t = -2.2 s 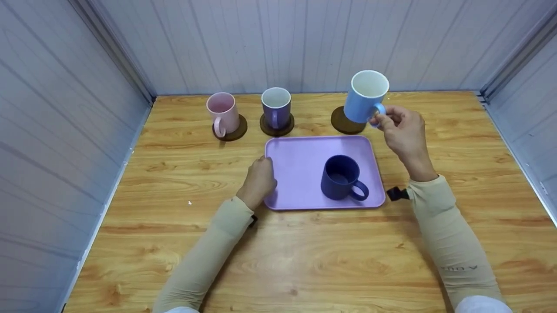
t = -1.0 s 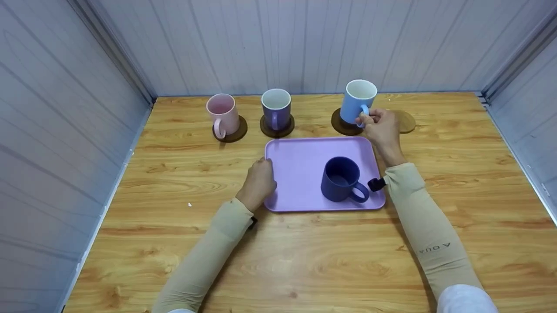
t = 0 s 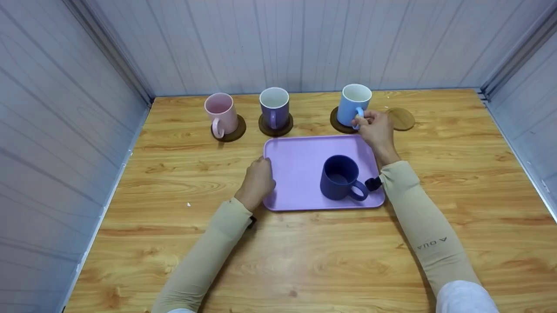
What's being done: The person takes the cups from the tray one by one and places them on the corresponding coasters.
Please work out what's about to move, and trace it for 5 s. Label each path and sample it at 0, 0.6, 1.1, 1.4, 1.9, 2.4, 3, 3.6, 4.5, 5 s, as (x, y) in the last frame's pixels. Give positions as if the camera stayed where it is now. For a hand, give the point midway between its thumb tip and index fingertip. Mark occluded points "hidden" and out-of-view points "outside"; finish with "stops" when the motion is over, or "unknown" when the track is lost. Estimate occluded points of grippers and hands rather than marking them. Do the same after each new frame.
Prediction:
right hand: (353, 117) (351, 122) (351, 122) (351, 121) (361, 111) (361, 121) (357, 149) (355, 172) (356, 193) (356, 193)

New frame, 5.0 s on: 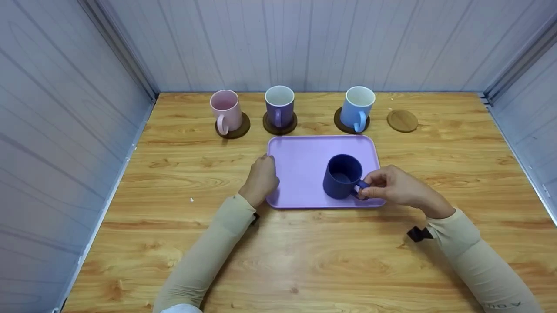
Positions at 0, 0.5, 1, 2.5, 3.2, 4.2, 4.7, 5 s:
navy blue mug: (343, 177) (342, 177) (342, 171) (401, 103) (412, 88) (410, 106) stops
right hand: (359, 193) (358, 193) (358, 183) (411, 119) (413, 102) (410, 116) stops

